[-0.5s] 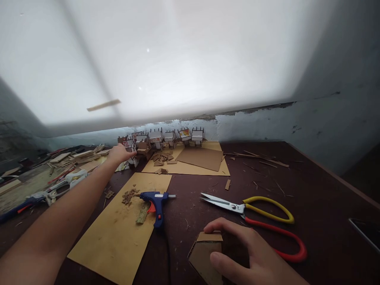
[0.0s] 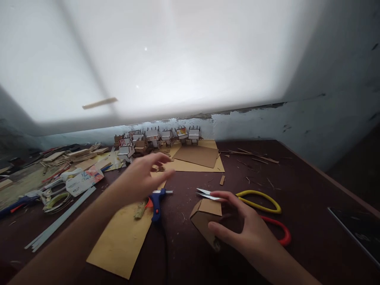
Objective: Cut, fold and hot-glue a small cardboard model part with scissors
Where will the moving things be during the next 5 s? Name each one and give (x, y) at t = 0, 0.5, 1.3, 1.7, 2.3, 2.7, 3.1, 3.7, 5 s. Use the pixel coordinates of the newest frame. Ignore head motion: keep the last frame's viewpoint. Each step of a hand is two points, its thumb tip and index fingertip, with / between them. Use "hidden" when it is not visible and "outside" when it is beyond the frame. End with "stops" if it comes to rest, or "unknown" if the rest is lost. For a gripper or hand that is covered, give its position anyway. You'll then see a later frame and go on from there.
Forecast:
brown cardboard house-shaped box: (206, 220) (213, 209) (212, 222) (207, 216) (203, 207) (203, 195) (199, 183) (206, 194) (201, 195)
left hand: (173, 171)/(170, 161) (232, 231)/(224, 193) (219, 210)/(221, 202) (210, 197)/(211, 202) (196, 181)/(210, 192) (215, 205)/(202, 182) (207, 190)/(196, 177) (214, 198)/(207, 187) (216, 211)/(199, 186)
right hand: (209, 220)/(210, 196) (219, 200)/(219, 188) (219, 200)/(218, 208) (215, 205)/(222, 221) (222, 195)/(219, 207) (224, 196)/(222, 202) (235, 190)/(230, 189) (222, 177)/(223, 179) (244, 213)/(239, 201)

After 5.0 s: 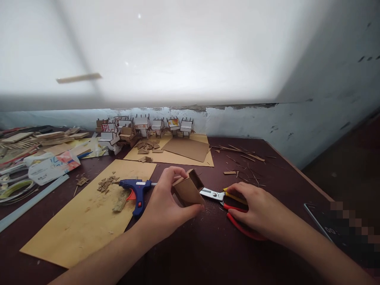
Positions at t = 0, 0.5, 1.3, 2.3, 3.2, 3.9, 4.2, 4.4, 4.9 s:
brown cardboard house-shaped box: (189, 188) (186, 193) (185, 177) (183, 181) (183, 171) (173, 162) stops
scissors with red and yellow handles: (225, 199) (224, 198) (227, 196) (239, 175) (231, 190) (223, 194) stops
left hand: (204, 205)/(188, 179) (205, 204)/(189, 181) (195, 182)/(191, 170) (197, 184)/(192, 185) (188, 175)/(184, 174) (182, 173)/(177, 178) (182, 173)/(179, 174) (182, 174)/(180, 170) (182, 174)/(180, 169)
right hand: (229, 206)/(225, 195) (230, 206)/(227, 196) (236, 204)/(234, 192) (230, 184)/(248, 189) (217, 191)/(243, 204) (212, 201)/(241, 211) (211, 202)/(243, 213) (211, 202)/(241, 213) (214, 200)/(242, 211)

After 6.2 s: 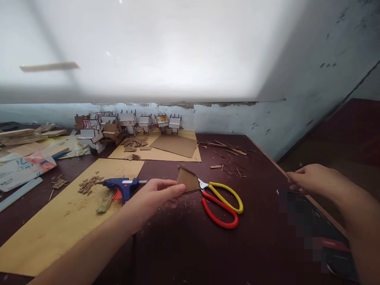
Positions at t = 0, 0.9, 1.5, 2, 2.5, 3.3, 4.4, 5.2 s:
brown cardboard house-shaped box: (188, 180) (186, 180) (185, 178) (186, 176) (187, 176) (173, 174) (175, 170) (164, 165)
scissors with red and yellow handles: (208, 192) (208, 192) (208, 192) (208, 192) (208, 191) (217, 171) (215, 185) (211, 188)
left hand: (186, 185)/(186, 188) (185, 183)/(190, 186) (185, 186)/(187, 180) (183, 188)/(183, 178) (185, 188)/(183, 183) (172, 167)/(174, 176) (172, 179)/(173, 176) (159, 173)/(157, 176)

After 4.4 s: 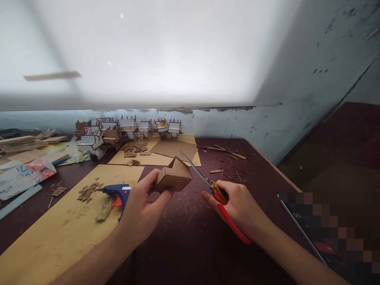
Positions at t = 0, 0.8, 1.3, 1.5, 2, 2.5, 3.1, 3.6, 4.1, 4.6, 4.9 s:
brown cardboard house-shaped box: (175, 176) (163, 170) (165, 174) (164, 174) (162, 174) (162, 175) (171, 186) (171, 187) (170, 185) (164, 179) (157, 173)
scissors with red and yellow handles: (215, 190) (211, 193) (211, 195) (211, 195) (210, 196) (207, 198) (205, 200) (205, 201) (207, 198) (212, 194) (208, 197)
left hand: (172, 185)/(173, 182) (159, 179)/(157, 182) (158, 187)/(157, 190) (158, 188)/(157, 188) (158, 187)/(158, 184) (170, 182)/(156, 160) (174, 193)/(169, 181) (172, 194)/(168, 181) (173, 193)/(166, 179) (170, 188)/(157, 171) (166, 181)/(151, 166)
right hand: (202, 195)/(225, 202) (200, 199)/(222, 205) (199, 202)/(223, 207) (198, 201)/(223, 209) (200, 201)/(223, 210) (198, 203)/(219, 212) (196, 203)/(213, 211) (196, 203)/(214, 215) (196, 205)/(217, 212) (200, 201)/(218, 209) (197, 207)/(220, 211)

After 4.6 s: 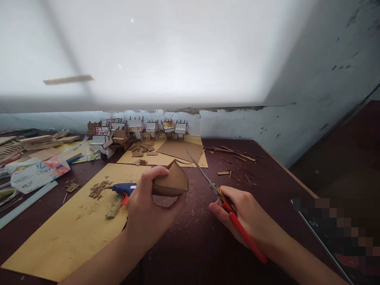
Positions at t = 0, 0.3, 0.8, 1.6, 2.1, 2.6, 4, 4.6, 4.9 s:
brown cardboard house-shaped box: (172, 180) (165, 174) (169, 177) (167, 176) (161, 174) (169, 176) (182, 189) (178, 175) (173, 173)
scissors with red and yellow handles: (221, 196) (217, 199) (214, 205) (214, 205) (214, 197) (216, 199) (222, 194) (222, 192) (216, 193)
left hand: (177, 189)/(165, 172) (173, 182)/(159, 167) (176, 187)/(163, 173) (176, 188)/(159, 172) (176, 183)/(153, 167) (177, 188)/(161, 171) (186, 192)/(180, 188) (182, 187)/(170, 164) (178, 183)/(168, 159)
right hand: (208, 204)/(227, 212) (205, 210)/(228, 215) (202, 214)/(226, 221) (202, 208)/(227, 221) (205, 208)/(226, 213) (205, 207)/(229, 214) (209, 194)/(229, 213) (208, 197)/(219, 203) (204, 204)/(221, 208)

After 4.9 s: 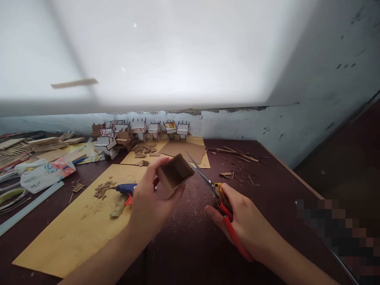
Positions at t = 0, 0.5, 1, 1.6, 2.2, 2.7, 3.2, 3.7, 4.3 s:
brown cardboard house-shaped box: (175, 174) (170, 168) (174, 170) (179, 172) (178, 173) stops
right hand: (206, 205)/(224, 208) (205, 205)/(225, 212) (207, 202)/(227, 211) (207, 203)/(228, 217) stops

